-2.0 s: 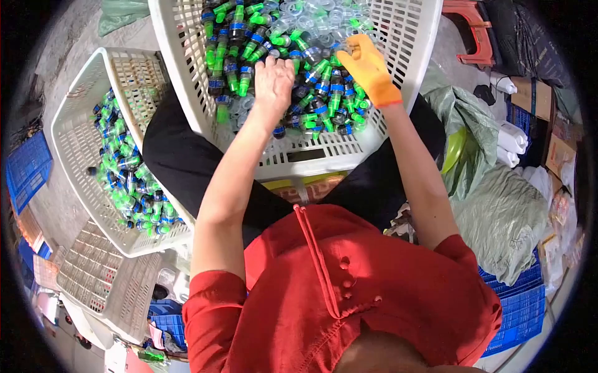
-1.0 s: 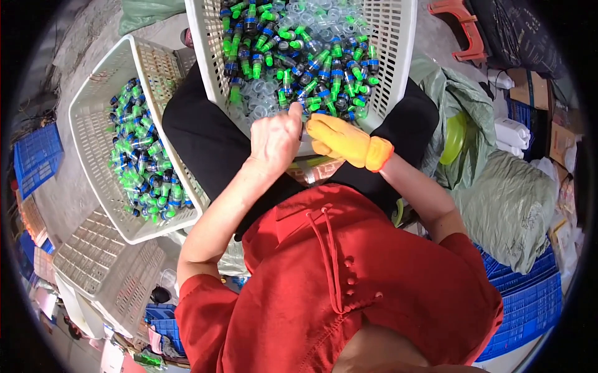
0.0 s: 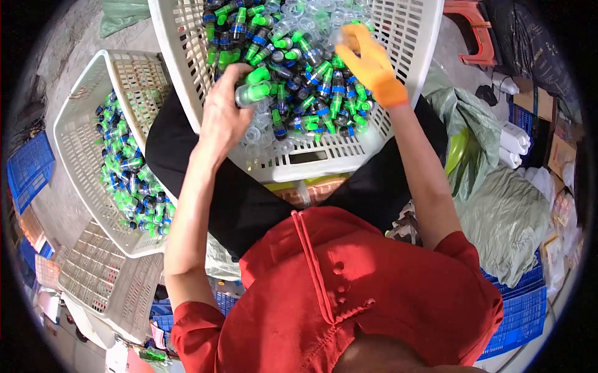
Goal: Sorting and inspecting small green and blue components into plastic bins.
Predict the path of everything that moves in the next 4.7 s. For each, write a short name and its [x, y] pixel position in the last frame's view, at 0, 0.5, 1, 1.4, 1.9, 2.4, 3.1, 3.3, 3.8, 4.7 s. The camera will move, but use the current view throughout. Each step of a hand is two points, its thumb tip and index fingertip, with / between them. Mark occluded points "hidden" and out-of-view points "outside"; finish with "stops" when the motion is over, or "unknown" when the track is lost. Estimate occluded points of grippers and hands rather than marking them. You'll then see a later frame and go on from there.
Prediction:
green, blue and black component: [256, 92] [294, 150] [259, 161] [152, 204] hidden hidden hidden hidden hidden hidden
clear plastic cap: [252, 93] [295, 149] [258, 157] [151, 203] hidden hidden hidden hidden hidden hidden
green, blue and black component: [255, 76] [321, 147] [300, 172] [183, 165] hidden hidden hidden hidden hidden hidden
clear plastic cap: [336, 39] [329, 145] [308, 171] [194, 160] hidden hidden hidden hidden hidden hidden
green, blue and black component: hidden hidden hidden hidden hidden [293, 121] [297, 145] [298, 152] [271, 64] [248, 136]
clear plastic cap: hidden hidden hidden hidden [308, 26] [305, 121] [304, 145] [303, 152] [273, 63] [247, 133]
left hand: [253, 100]/[257, 77] [310, 164]/[309, 138] [291, 181]/[293, 175] [184, 179]/[169, 165] [249, 71]/[237, 69] [280, 114]/[280, 104] [304, 169]/[302, 152] [285, 145]/[280, 131] [252, 78]/[244, 65] [280, 143]/[281, 133]
right hand: [342, 53]/[341, 36] [320, 159]/[313, 138] [311, 172]/[303, 159] [279, 158]/[262, 133] [304, 31]/[316, 17] [309, 136]/[303, 114] [314, 189]/[307, 167] [304, 166]/[307, 144] [294, 34]/[281, 21] [308, 156]/[303, 132]

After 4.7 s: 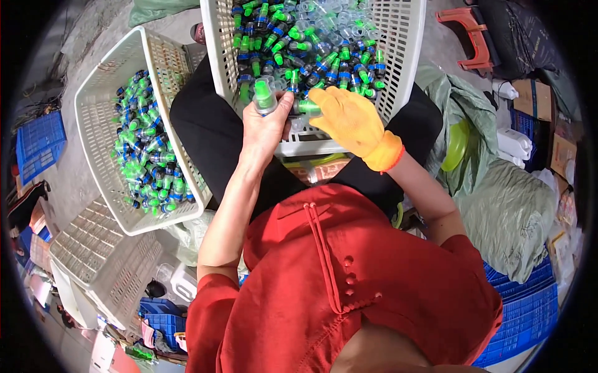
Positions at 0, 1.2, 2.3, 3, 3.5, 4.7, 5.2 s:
green, blue and black component: hidden hidden [307, 102] [307, 144] [304, 96] [290, 127] [266, 143]
clear plastic cap: hidden hidden [322, 100] [313, 144] [307, 96] [290, 125] [266, 142]
green, blue and black component: hidden hidden hidden hidden hidden [319, 124] [299, 135]
clear plastic cap: hidden hidden hidden hidden hidden [329, 125] [308, 137]
left hand: [292, 103]/[294, 98] [206, 113]/[192, 100] [289, 102]/[295, 94] [313, 146]/[313, 131] [288, 91]/[286, 84] [312, 124]/[311, 116] [292, 137]/[287, 124]
right hand: [317, 118]/[313, 92] [274, 83]/[275, 69] [324, 112]/[328, 83] [319, 155]/[318, 128] [305, 110]/[302, 85] [322, 137]/[320, 117] [290, 151]/[290, 124]

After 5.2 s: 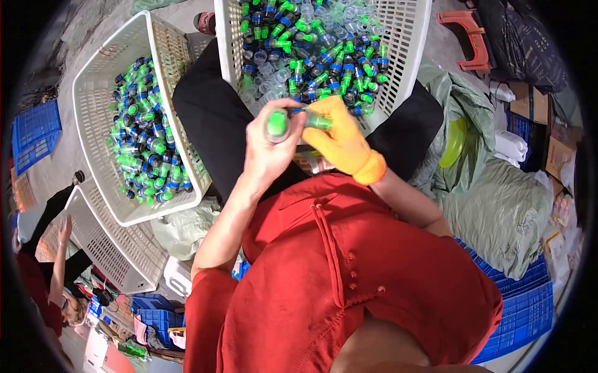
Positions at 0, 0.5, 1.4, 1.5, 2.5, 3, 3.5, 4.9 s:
green, blue and black component: hidden hidden [282, 106] [284, 109] [319, 116] [299, 80] [283, 74] [292, 129]
clear plastic cap: hidden hidden [294, 75] [294, 75] [323, 116] [301, 80] [285, 73] [292, 129]
left hand: [303, 120]/[299, 107] [210, 97]/[192, 78] [293, 122]/[286, 110] [295, 124]/[288, 112] [304, 124]/[303, 110] [281, 75]/[281, 70] [273, 78]/[268, 62] [309, 109]/[303, 96]
right hand: [300, 136]/[301, 108] [296, 52]/[297, 38] [298, 81]/[296, 71] [297, 82]/[292, 71] [323, 133]/[319, 116] [319, 91]/[311, 82] [332, 24]/[338, 14] [310, 122]/[306, 99]

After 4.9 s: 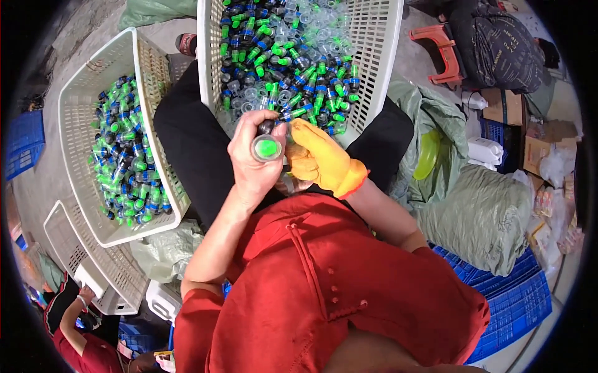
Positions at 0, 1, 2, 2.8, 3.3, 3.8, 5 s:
green, blue and black component: hidden [313, 89] [305, 143] [312, 105] [258, 72] [252, 111] hidden
clear plastic cap: hidden [339, 79] [311, 143] [315, 105] [258, 70] [252, 109] hidden
green, blue and black component: hidden hidden hidden hidden [286, 85] [294, 124] hidden
clear plastic cap: hidden hidden hidden hidden [326, 35] [302, 124] hidden
left hand: [282, 129]/[276, 116] [310, 103]/[305, 91] [304, 152]/[295, 133] [301, 106]/[296, 100] [277, 80]/[275, 69] [280, 120]/[284, 114] [207, 107]/[194, 97]
right hand: [283, 141]/[279, 119] [346, 88]/[344, 74] [309, 155]/[306, 139] [315, 116]/[314, 97] [333, 37]/[330, 29] [306, 134]/[306, 110] [324, 55]/[322, 48]

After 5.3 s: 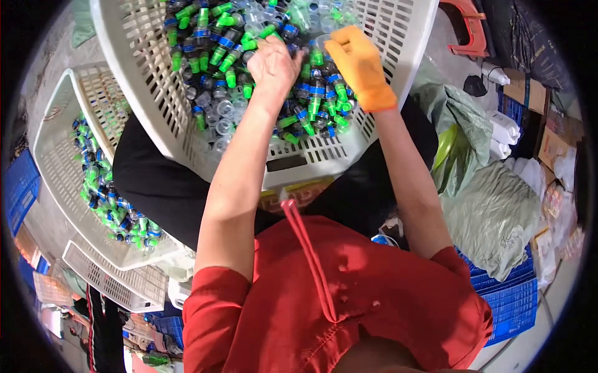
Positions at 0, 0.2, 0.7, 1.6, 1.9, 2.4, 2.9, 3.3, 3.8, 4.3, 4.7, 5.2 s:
green, blue and black component: hidden [296, 60] [305, 182] [305, 64] [295, 57] [232, 137] [242, 183] [224, 183] [111, 214] hidden hidden hidden
clear plastic cap: [322, 44] [351, 63] [311, 181] [300, 80] [297, 55] [230, 133] [240, 179] [222, 179] [111, 207] hidden hidden hidden
green, blue and black component: hidden hidden hidden hidden hidden [278, 143] [284, 198] [267, 194] hidden hidden hidden hidden
clear plastic cap: hidden hidden hidden hidden hidden [290, 145] [291, 199] [275, 195] hidden hidden hidden hidden
green, blue and black component: hidden hidden hidden hidden hidden hidden hidden hidden hidden hidden [281, 119] [289, 196]
clear plastic cap: hidden hidden hidden hidden hidden hidden hidden hidden hidden [297, 97] [295, 122] [298, 196]
left hand: [297, 50]/[274, 47] [302, 78]/[290, 63] [291, 184]/[300, 158] [293, 57]/[289, 52] [284, 66]/[279, 46] [257, 135]/[262, 133] [272, 185]/[278, 180] [259, 188]/[252, 178] [117, 209]/[99, 208] [241, 46]/[239, 33] [256, 111]/[254, 101] [289, 199]/[285, 179]
right hand: [333, 51]/[331, 41] [361, 71]/[358, 60] [320, 182]/[308, 169] [340, 38]/[347, 25] [341, 29]/[344, 22] [300, 153]/[297, 143] [286, 206]/[280, 193] [273, 206]/[270, 185] [273, 105]/[262, 85] [309, 105]/[306, 88] [301, 134]/[302, 108] [304, 203]/[292, 189]

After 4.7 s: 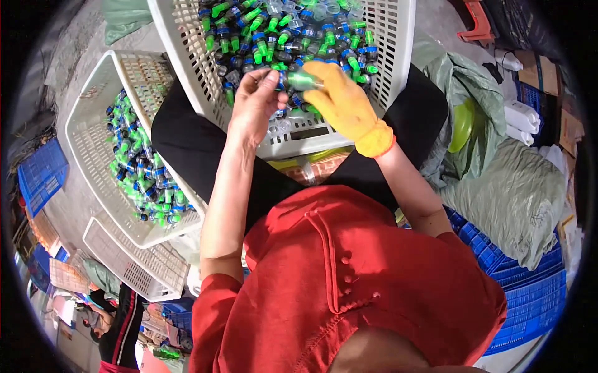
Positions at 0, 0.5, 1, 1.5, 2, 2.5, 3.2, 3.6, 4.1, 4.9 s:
green, blue and black component: [294, 81] [304, 146] [288, 54] [263, 36] [243, 98] [250, 112] [265, 117] [275, 123] [272, 157] hidden
clear plastic cap: [306, 81] [312, 145] [291, 54] [264, 34] [242, 95] [249, 108] [265, 113] [276, 118] [275, 156] hidden
green, blue and black component: hidden hidden hidden hidden [287, 103] [293, 126] [302, 141] [301, 144] hidden hidden
clear plastic cap: hidden hidden hidden [304, 36] [302, 106] [300, 125] [309, 142] [306, 145] hidden hidden
left hand: [272, 76]/[271, 72] [305, 152]/[300, 131] [278, 50]/[276, 44] [258, 45]/[253, 26] [274, 98]/[278, 91] [282, 118]/[285, 108] [294, 136]/[296, 133] [297, 138]/[297, 132] [262, 158]/[255, 151] [247, 68]/[233, 60]
right hand: [312, 92]/[311, 68] [317, 150]/[304, 132] [301, 49]/[304, 42] [309, 30]/[307, 25] [302, 115]/[296, 93] [300, 137]/[294, 118] [306, 142]/[293, 126] [292, 159]/[283, 126] [276, 179]/[262, 150] [272, 76]/[264, 68]

